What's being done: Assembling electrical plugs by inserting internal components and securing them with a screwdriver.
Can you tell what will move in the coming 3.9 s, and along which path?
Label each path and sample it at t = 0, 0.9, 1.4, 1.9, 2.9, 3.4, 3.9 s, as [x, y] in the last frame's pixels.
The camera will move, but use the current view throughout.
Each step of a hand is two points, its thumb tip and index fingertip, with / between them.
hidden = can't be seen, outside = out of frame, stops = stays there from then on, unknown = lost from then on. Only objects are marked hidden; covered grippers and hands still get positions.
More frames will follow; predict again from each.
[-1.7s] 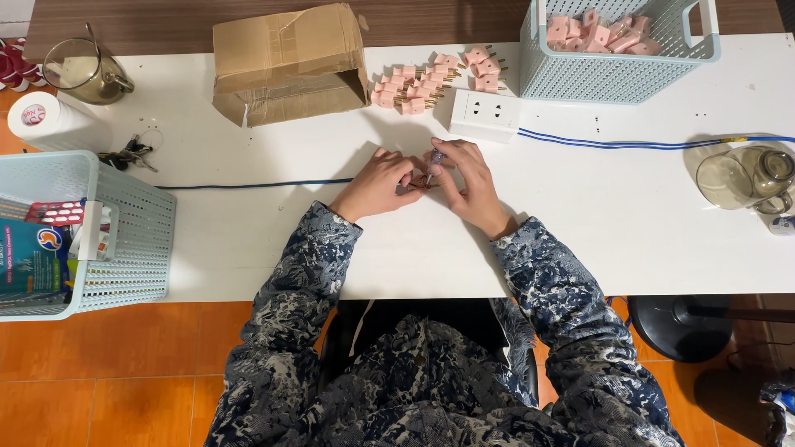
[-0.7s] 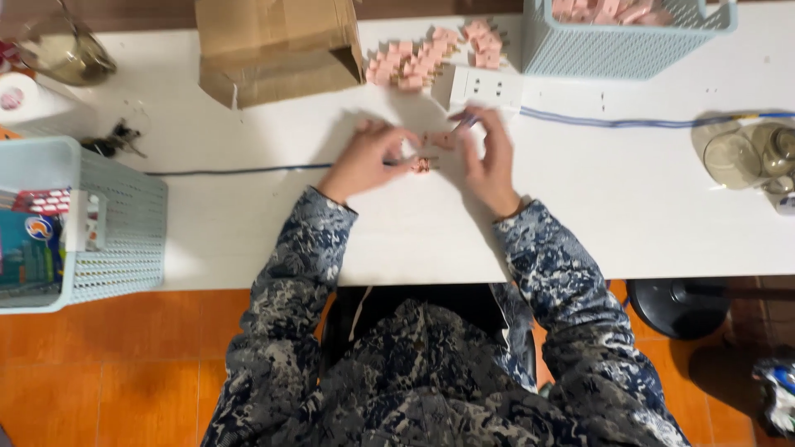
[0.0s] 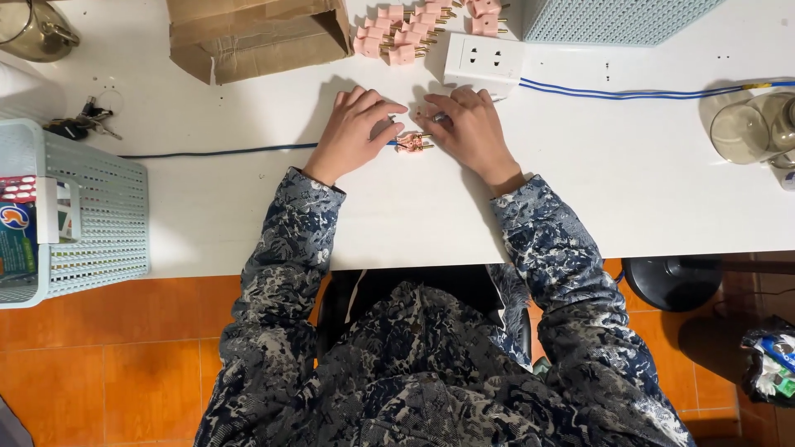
clear-handled screwdriver: [442, 120] [446, 135] [447, 104] [436, 111] [439, 115] [447, 108] [459, 105]
left hand: [400, 126]/[404, 113] [400, 128]/[402, 119] [415, 150]/[408, 129] [415, 148]/[405, 142] [415, 149]/[402, 139] [413, 149]/[405, 139] [414, 152]/[402, 147]
right hand: [422, 120]/[426, 100] [413, 147]/[419, 131] [439, 110]/[435, 101] [437, 109]/[438, 77] [435, 118]/[449, 96] [445, 106]/[462, 70] [467, 99]/[479, 57]

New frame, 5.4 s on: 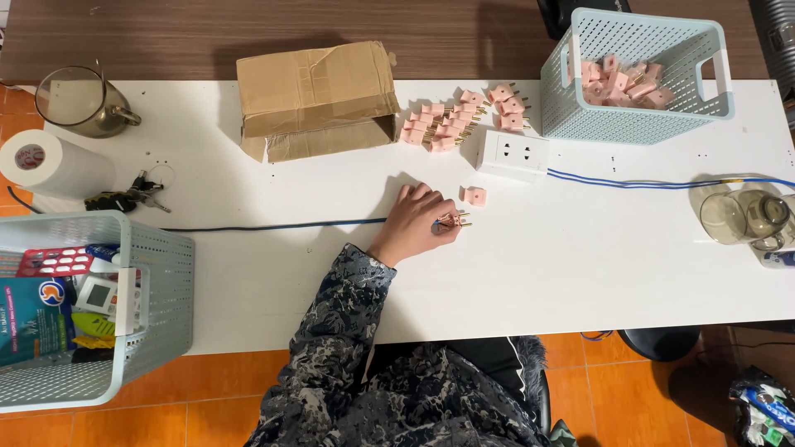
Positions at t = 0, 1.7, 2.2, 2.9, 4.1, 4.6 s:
clear-handled screwdriver: hidden hidden [586, 222] [493, 188] [477, 202] [474, 202]
left hand: [460, 226]/[449, 220] [454, 226]/[444, 219] [453, 223]/[445, 217] [453, 224]/[446, 214] [455, 225]/[443, 218] [453, 225]/[432, 217]

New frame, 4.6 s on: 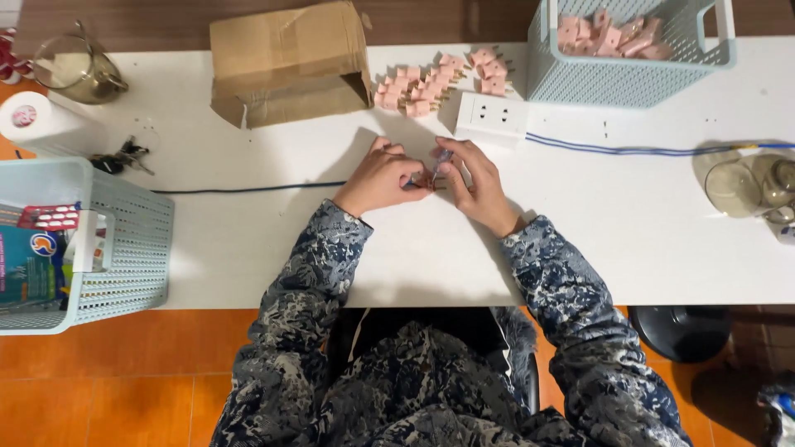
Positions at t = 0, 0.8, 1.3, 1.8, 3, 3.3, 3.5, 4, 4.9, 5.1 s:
clear-handled screwdriver: [441, 163] [442, 160] [439, 160] [471, 158] [454, 183] [454, 176] [455, 174] [431, 182] [435, 167] [439, 168]
pink plug body with blue cable: [425, 181] [424, 181] [424, 181] [424, 184] [422, 173] [424, 166] [425, 164] [406, 137] [410, 147] [418, 155]
pink plug cover: hidden hidden hidden [448, 164] [423, 168] [425, 162] [428, 162] [406, 137] [410, 147] [418, 155]
left hand: [430, 193]/[409, 186] [430, 191]/[411, 183] [430, 191]/[418, 182] [419, 199]/[415, 179] [421, 184]/[415, 155] [416, 178]/[417, 153] [419, 172]/[422, 153] [400, 139]/[405, 128] [405, 147]/[416, 134] [412, 156]/[422, 147]
right hand: [439, 164]/[437, 139] [444, 162]/[439, 141] [443, 161]/[440, 140] [450, 163]/[454, 145] [430, 181]/[426, 161] [429, 176]/[430, 159] [430, 172]/[434, 158] [421, 179]/[407, 163] [420, 171]/[419, 157] [420, 169]/[421, 157]

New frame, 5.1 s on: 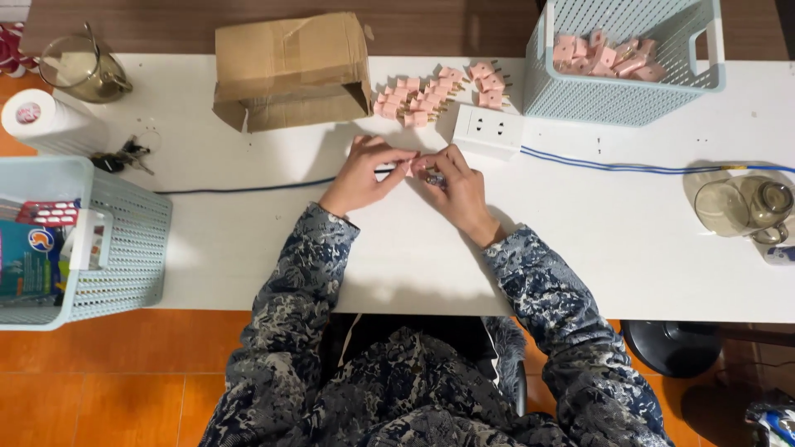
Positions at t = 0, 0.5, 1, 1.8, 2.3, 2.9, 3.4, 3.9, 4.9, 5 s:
clear-handled screwdriver: [434, 179] [440, 173] [444, 175] [452, 179] [454, 176] [457, 172] [427, 176] [428, 171] [443, 169] [444, 172]
pink plug body with blue cable: [414, 165] [414, 168] [417, 170] [425, 173] [423, 170] [414, 162] [382, 129] [384, 126] [417, 147] [419, 149]
pink plug cover: [414, 165] [414, 168] [417, 170] [425, 173] [423, 170] [414, 162] [382, 129] [384, 126] [417, 147] [419, 149]
left hand: [408, 166]/[417, 157] [406, 167]/[418, 156] [407, 168]/[419, 158] [415, 174]/[429, 160] [415, 168]/[426, 143] [419, 171]/[421, 149] [380, 134]/[383, 116] [380, 136]/[382, 116] [411, 157]/[413, 146] [412, 157]/[414, 146]
right hand: [415, 179]/[417, 167] [418, 169]/[428, 155] [418, 171]/[427, 157] [422, 176]/[432, 157] [426, 170]/[436, 151] [430, 164]/[441, 141] [412, 173]/[410, 164] [413, 174]/[415, 167] [429, 167]/[428, 156] [431, 167]/[430, 157]

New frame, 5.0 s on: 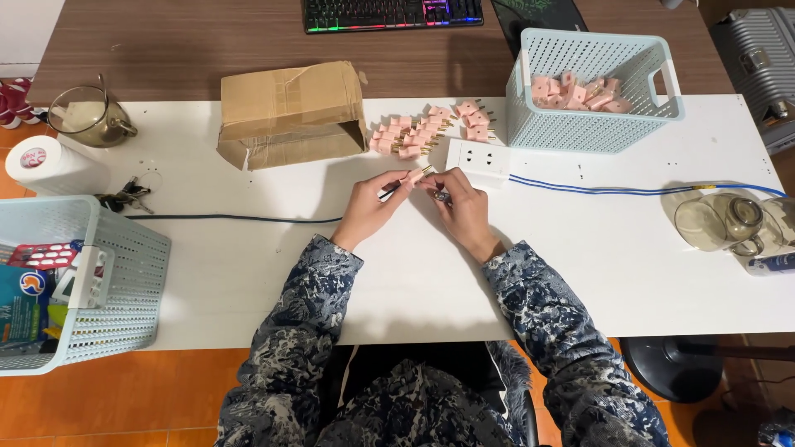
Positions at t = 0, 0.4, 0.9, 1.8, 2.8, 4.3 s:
clear-handled screwdriver: [441, 196] [437, 198] [439, 196] [448, 166] [431, 181] [429, 177]
pink plug body with blue cable: [416, 175] [417, 177] [418, 177] [381, 150] [390, 157] [399, 161]
pink plug cover: [416, 175] [417, 177] [418, 177] [381, 150] [390, 157] [399, 161]
left hand: [411, 183]/[412, 173] [418, 185]/[421, 175] [415, 184]/[420, 177] [371, 154]/[379, 152] [381, 161]/[386, 157] [401, 173]/[392, 164]
right hand: [428, 192]/[426, 183] [427, 193]/[425, 185] [424, 192]/[427, 184] [449, 174]/[460, 170] [431, 186]/[432, 174] [437, 182]/[432, 175]

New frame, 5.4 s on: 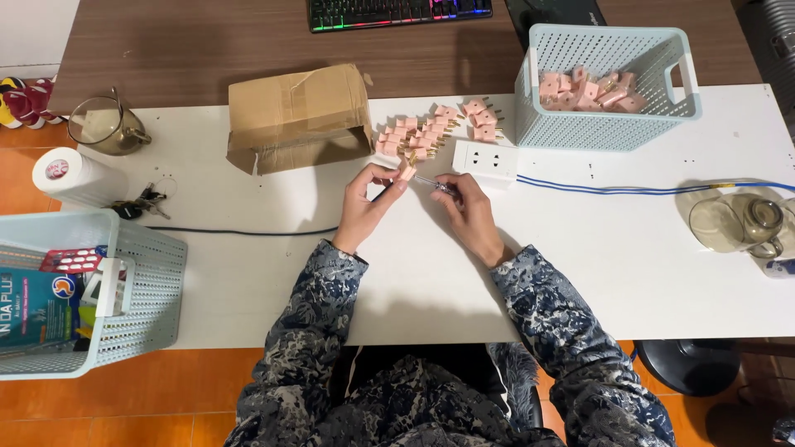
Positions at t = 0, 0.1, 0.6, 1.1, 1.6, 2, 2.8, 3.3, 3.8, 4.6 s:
left hand: [408, 184]/[398, 173] [408, 184]/[399, 173] [406, 183]/[398, 176] [405, 183]/[399, 175] [406, 182]/[399, 173] [407, 182]/[400, 174] [404, 181]/[398, 172] [400, 178]/[396, 170] [393, 176]/[393, 172] [390, 175]/[392, 170]
right hand: [439, 190]/[439, 183] [438, 194]/[443, 184] [437, 193]/[438, 184] [440, 189]/[440, 185] [438, 190]/[438, 185] [437, 190]/[436, 186] [438, 190]/[442, 183] [434, 188]/[431, 188] [428, 192]/[419, 206] [432, 197]/[432, 198]

